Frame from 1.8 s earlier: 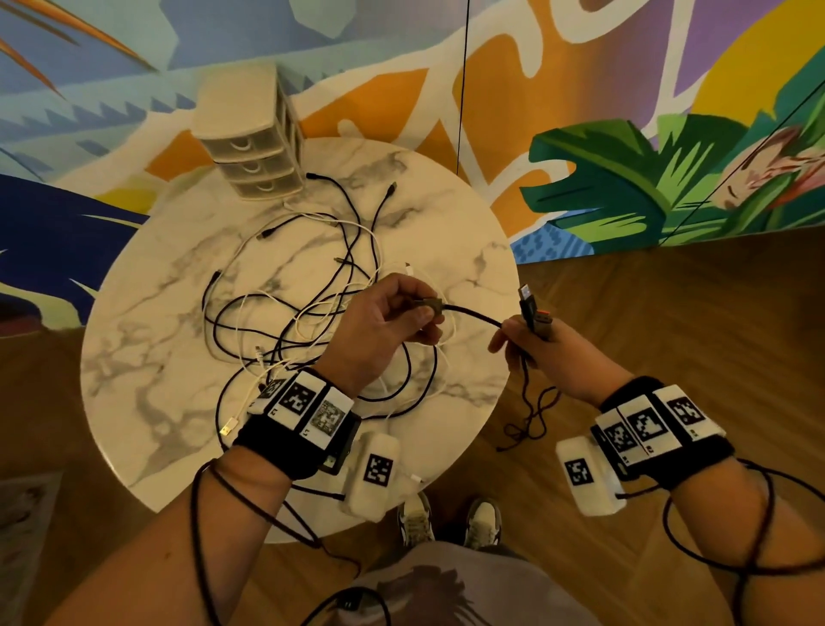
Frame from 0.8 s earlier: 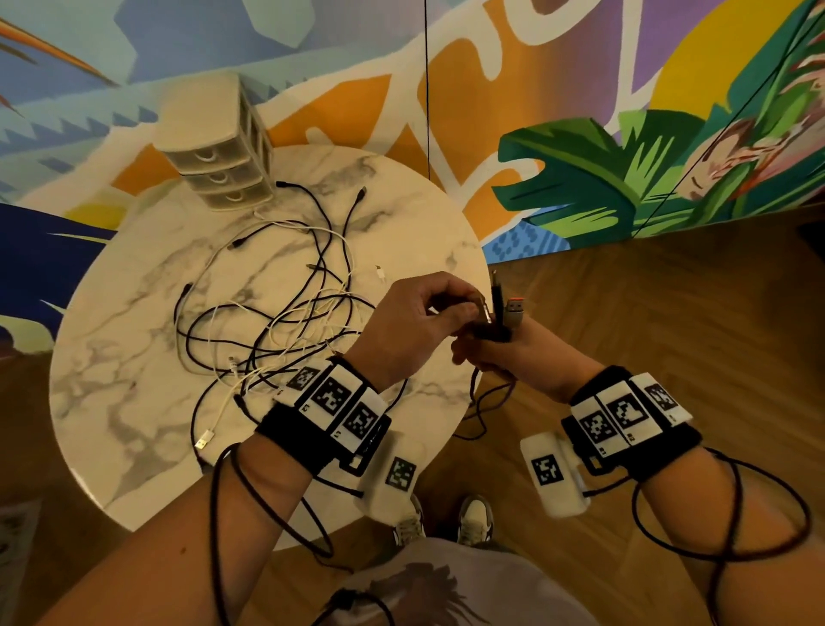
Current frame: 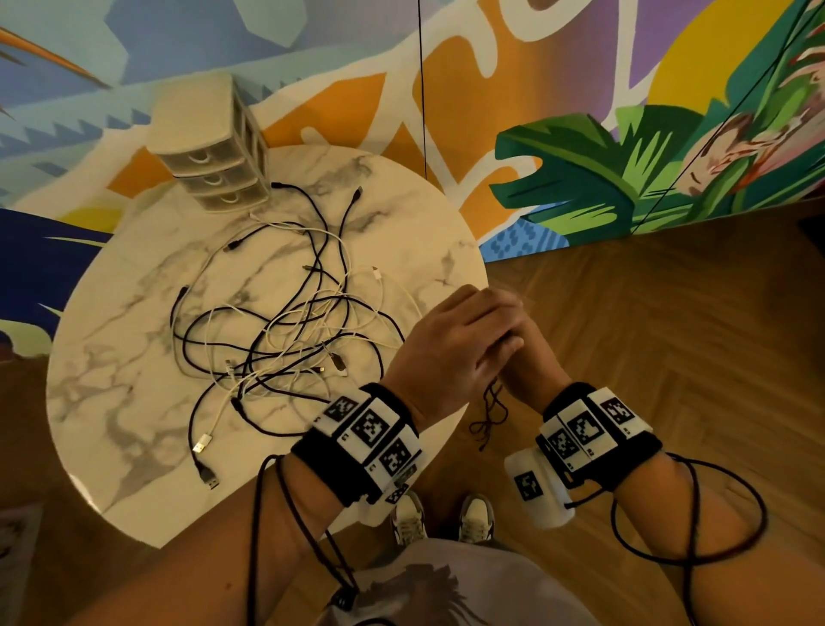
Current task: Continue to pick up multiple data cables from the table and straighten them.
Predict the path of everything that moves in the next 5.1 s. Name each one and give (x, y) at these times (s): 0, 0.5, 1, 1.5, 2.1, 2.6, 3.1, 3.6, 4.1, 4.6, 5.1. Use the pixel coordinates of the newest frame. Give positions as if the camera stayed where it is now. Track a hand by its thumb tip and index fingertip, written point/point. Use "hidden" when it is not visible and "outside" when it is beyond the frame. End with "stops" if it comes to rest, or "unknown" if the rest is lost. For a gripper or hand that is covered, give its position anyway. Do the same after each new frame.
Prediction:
bunch of dark USB cables: (491, 407) (515, 341) (483, 355) (442, 398) (456, 365) (461, 375) (465, 370) (480, 357) (540, 328) (545, 320) (541, 304)
thin white data cable: (410, 303) (410, 303) (314, 430) (394, 396) (407, 405) (433, 370) (448, 355) (461, 337) (439, 394) (425, 364) (438, 372)
tangle of black and white cables: (284, 325) (284, 325) (284, 325) (284, 325) (284, 325) (284, 325) (284, 325) (284, 325) (284, 325) (239, 329) (243, 332)
left hand: (515, 334)/(520, 315) (360, 378)/(352, 385) (369, 496)/(372, 477) (419, 422)/(419, 420) (440, 396)/(442, 398) (449, 366)/(461, 365) (455, 344)/(469, 344) (443, 325)/(459, 324) (422, 434)/(421, 396) (367, 388)/(369, 353) (464, 383)/(460, 375)

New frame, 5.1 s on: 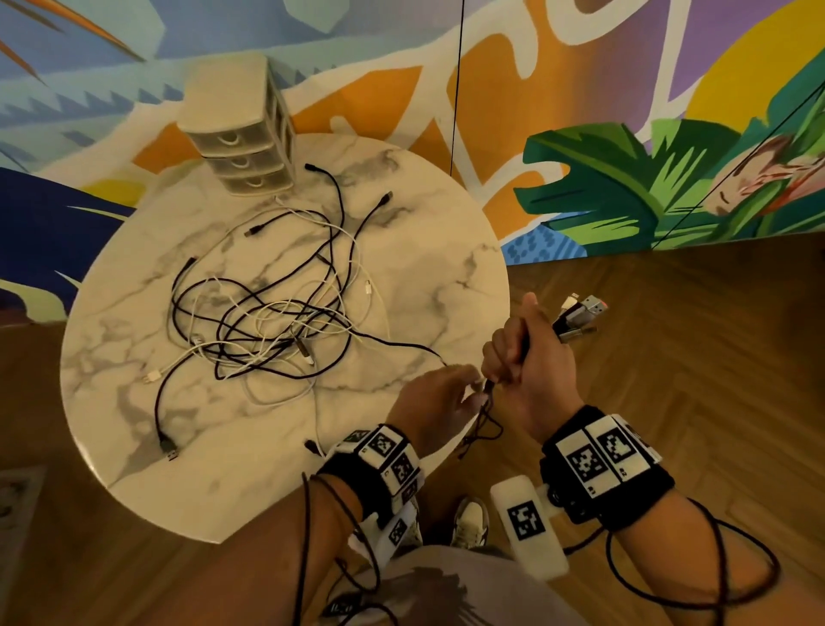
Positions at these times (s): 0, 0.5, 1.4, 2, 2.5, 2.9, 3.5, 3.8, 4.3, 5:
bunch of dark USB cables: (575, 320) (576, 317) (507, 265) (470, 324) (388, 335) (420, 298) (425, 311) (407, 327) (426, 328) (437, 314)
thin white data cable: (464, 381) (446, 344) (419, 321) (400, 353) (380, 358) (375, 317) (412, 258) (395, 272) (408, 271) (386, 322)
tangle of black and white cables: (268, 323) (267, 325) (281, 330) (277, 332) (280, 341) (282, 299) (280, 313) (276, 316) (294, 312) (269, 302)
left hand: (483, 391)/(479, 382) (371, 335)/(369, 340) (343, 347)/(343, 355) (346, 327)/(338, 342) (371, 368)/(371, 367) (314, 317)/(310, 311) (293, 333)/(296, 319) (260, 312)/(274, 324) (287, 307)/(295, 307) (358, 316)/(354, 321)
right hand: (528, 298)/(523, 356) (527, 294)/(514, 351) (471, 262)/(454, 315) (439, 316)/(414, 365) (376, 340)/(380, 371) (399, 296)/(392, 333) (402, 312)/(390, 341) (391, 329)/(382, 356) (408, 329)/(396, 357) (418, 315)/(405, 339)

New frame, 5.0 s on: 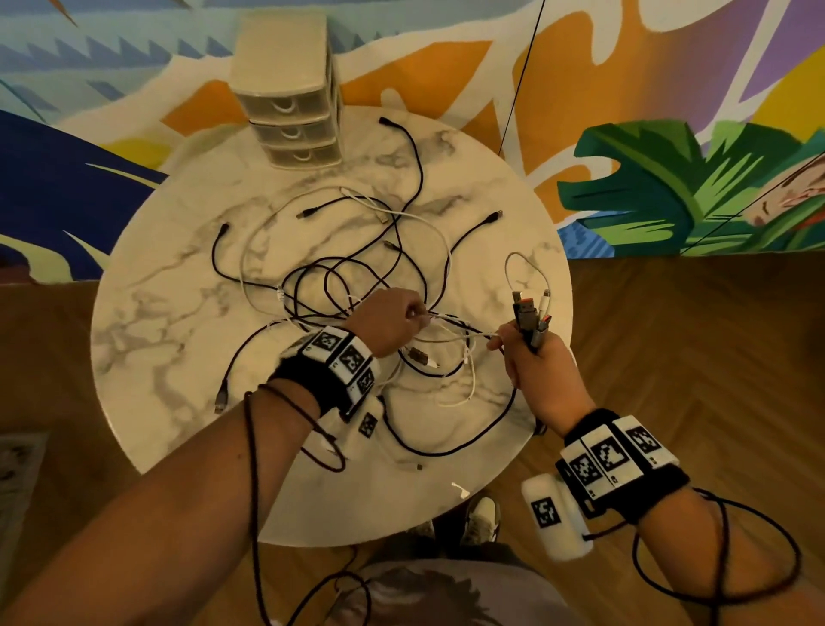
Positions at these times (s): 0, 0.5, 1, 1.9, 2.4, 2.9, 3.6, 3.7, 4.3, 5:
bunch of dark USB cables: (530, 323) (518, 338) (514, 332) (524, 329) (571, 261) (497, 285) (481, 264) (500, 254) (496, 238) (533, 240)
thin white data cable: (464, 325) (456, 324) (447, 327) (460, 336) (534, 220) (448, 299) (451, 300) (456, 289) (456, 273) (467, 275)
tangle of black and white cables: (374, 303) (383, 312) (389, 327) (379, 322) (409, 306) (403, 297) (399, 313) (401, 302) stops
left hand: (429, 315)/(422, 319) (413, 291)/(418, 297) (399, 293)/(398, 310) (398, 340)/(414, 324) (399, 276)/(399, 276) (426, 300)/(424, 296) (408, 335)/(392, 325) (394, 322)/(381, 312) (465, 304)/(449, 290) (360, 265)/(354, 284)
right hand: (508, 322)/(491, 347) (499, 338)/(486, 361) (497, 339)/(486, 362) (501, 332)/(490, 360) (531, 260)/(531, 313) (467, 280)/(446, 316) (465, 270)/(468, 315) (477, 261)/(475, 307) (465, 251)/(467, 298) (510, 252)/(488, 265)

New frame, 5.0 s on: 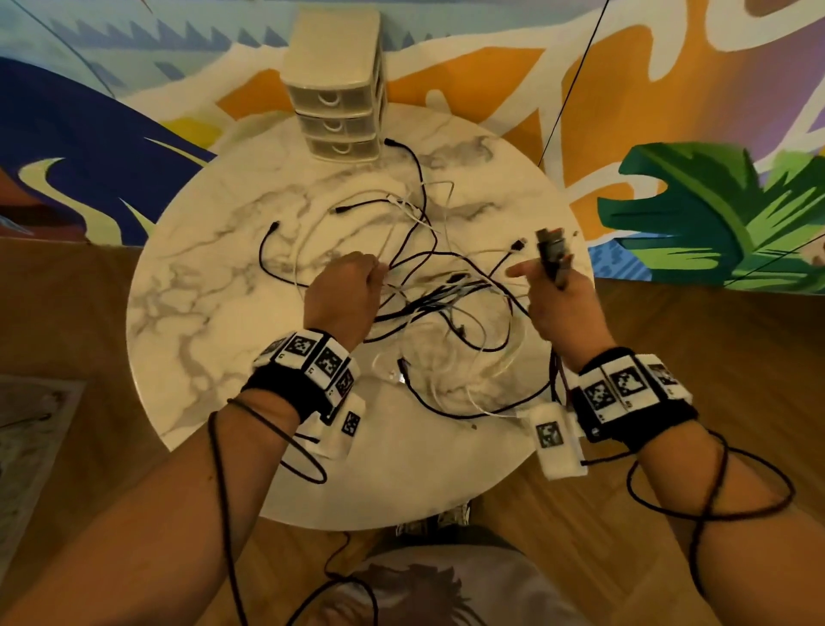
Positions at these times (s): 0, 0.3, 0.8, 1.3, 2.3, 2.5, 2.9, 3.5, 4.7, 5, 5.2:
bunch of dark USB cables: (554, 257) (620, 271) (482, 270) (526, 226) (536, 234) (558, 238) (434, 301) (413, 312) (409, 235) (459, 186) (448, 196)
thin white data cable: (483, 284) (532, 305) (449, 308) (478, 290) (470, 278) (465, 295) (388, 296) (366, 269) (392, 271) (404, 259) (402, 271)
tangle of black and white cables: (419, 299) (416, 294) (411, 312) (404, 318) (403, 287) (400, 297) (384, 300) (374, 299) (386, 348) (395, 329) (397, 338)
left hand: (380, 262)/(372, 280) (358, 270)/(349, 287) (376, 291)/(368, 313) (354, 314)/(345, 327) (349, 232)/(344, 262) (344, 245)/(343, 279) (345, 250)/(345, 284) (331, 197)/(328, 236) (393, 263)/(381, 275) (366, 296)/(364, 300) (393, 309)/(387, 303)
right hand: (530, 265)/(506, 277) (588, 273)/(566, 277) (475, 273)/(470, 282) (510, 234)/(509, 260) (513, 243)/(499, 266) (532, 239)/(516, 261) (421, 308)/(417, 326) (419, 320)/(424, 325) (386, 240)/(407, 283) (426, 197)/(400, 226) (417, 205)/(398, 244)

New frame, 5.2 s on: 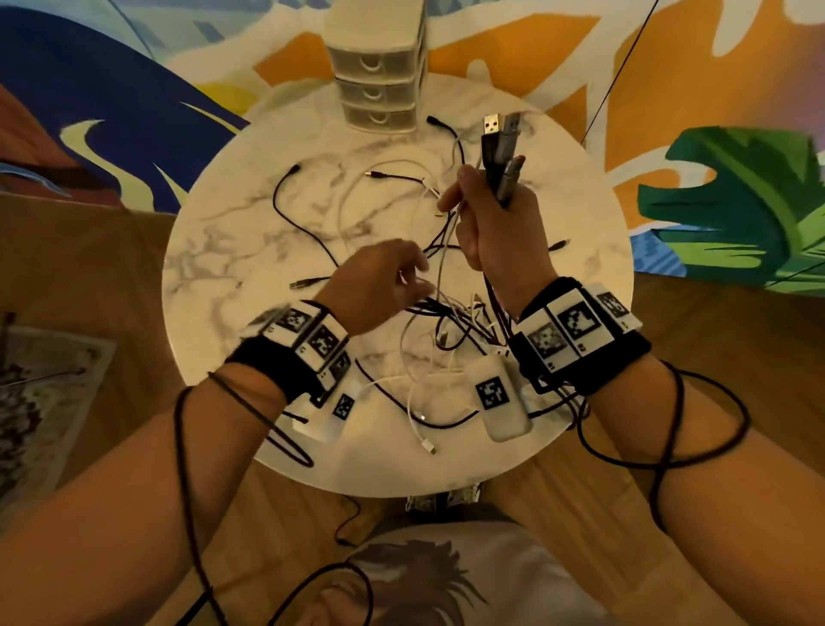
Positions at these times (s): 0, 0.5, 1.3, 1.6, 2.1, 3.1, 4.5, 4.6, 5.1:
bunch of dark USB cables: (501, 160) (522, 134) (486, 206) (500, 199) (588, 91) (479, 269) (536, 236) (523, 232) (616, 222)
thin white data cable: (446, 239) (450, 229) (532, 192) (560, 189) (487, 192) (430, 264) (456, 190) (457, 188) (480, 206)
tangle of black and white cables: (432, 310) (438, 310) (453, 292) (451, 281) (433, 270) (434, 286) (428, 281) (433, 275) (445, 281)
left hand: (430, 280)/(424, 273) (424, 313)/(428, 298) (464, 264)/(465, 261) (483, 271)/(486, 252) (446, 307)/(432, 298) (418, 227)/(413, 260) (421, 141)/(393, 202) (422, 130)/(389, 193) (458, 152)/(423, 210)
right hand: (467, 170)/(444, 209) (477, 148)/(451, 196) (459, 214)/(460, 253) (472, 207)/(456, 252) (531, 100)/(494, 164) (469, 278)/(471, 301) (514, 238)/(507, 276) (508, 240)/(528, 281) (550, 238)/(516, 231)

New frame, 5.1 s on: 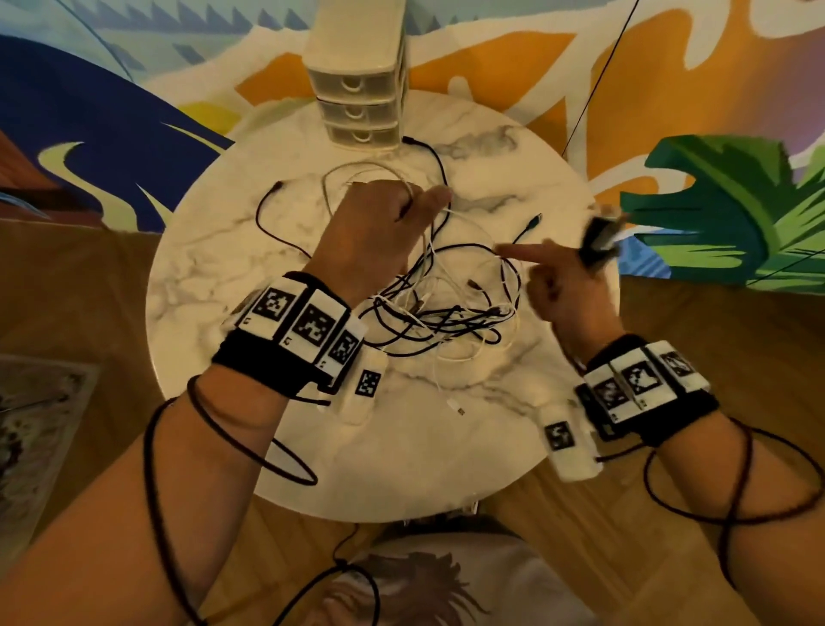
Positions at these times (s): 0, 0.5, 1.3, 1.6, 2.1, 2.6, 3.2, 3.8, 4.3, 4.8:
bunch of dark USB cables: (598, 241) (501, 204) (480, 239) (442, 265) (456, 253) (468, 249) (483, 249) (509, 237) (506, 232) (488, 244)
thin white data cable: (464, 230) (447, 268) (433, 271) (432, 308) (411, 282) (425, 310) (438, 330) (441, 298) (433, 281) (438, 296)
tangle of black and white cables: (432, 307) (434, 306) (426, 304) (415, 323) (404, 308) (425, 310) (412, 315) (422, 305) (430, 316) (433, 339)
left hand: (440, 180)/(407, 236) (443, 320)/(450, 321) (433, 297)/(421, 302) (422, 295)/(420, 296) (379, 271)/(375, 279) (414, 334)/(394, 329) (471, 384)/(462, 396) (377, 404)/(386, 394) (381, 287)/(388, 293) (414, 342)/(416, 333)
right hand: (535, 258)/(501, 252) (461, 213)/(439, 243) (460, 259)/(445, 273) (433, 283)/(427, 302) (445, 271)/(437, 287) (455, 270)/(456, 288) (472, 270)/(469, 288) (494, 286)/(496, 277) (487, 248)/(475, 274) (471, 252)/(460, 285)

